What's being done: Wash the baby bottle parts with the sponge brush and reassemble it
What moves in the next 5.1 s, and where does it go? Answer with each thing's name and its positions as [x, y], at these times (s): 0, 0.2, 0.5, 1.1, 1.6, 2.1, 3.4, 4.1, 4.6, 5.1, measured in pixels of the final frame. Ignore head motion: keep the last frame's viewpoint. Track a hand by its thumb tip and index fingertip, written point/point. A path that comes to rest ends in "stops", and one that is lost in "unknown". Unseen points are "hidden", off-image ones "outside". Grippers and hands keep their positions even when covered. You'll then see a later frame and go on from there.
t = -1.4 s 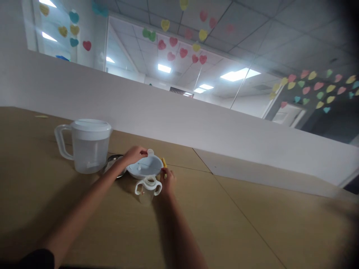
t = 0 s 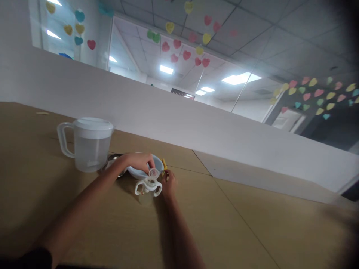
white bottle collar with nipple: hidden hidden [119, 168] [122, 155] [168, 170] [169, 172] [153, 179] [150, 175] stops
clear baby bottle with white handles: [148, 191] [148, 191] [148, 191] [148, 191] [148, 191] [148, 191] [145, 186] [143, 184] stops
left hand: [151, 176]/[154, 177] [148, 171]/[154, 173] [122, 167]/[125, 164] [124, 154]/[124, 152] [165, 166]/[165, 166] [166, 160]/[164, 162] [149, 189]/[148, 169] [147, 185]/[145, 172] [144, 180]/[146, 170] [147, 187]/[145, 168]
right hand: [166, 173]/[163, 171] [166, 173]/[163, 171] [166, 173]/[162, 171] [171, 170]/[168, 168] [162, 173]/[172, 162] [163, 173]/[176, 165] [150, 183]/[154, 174] [153, 182]/[151, 182] [137, 193]/[132, 181] unknown

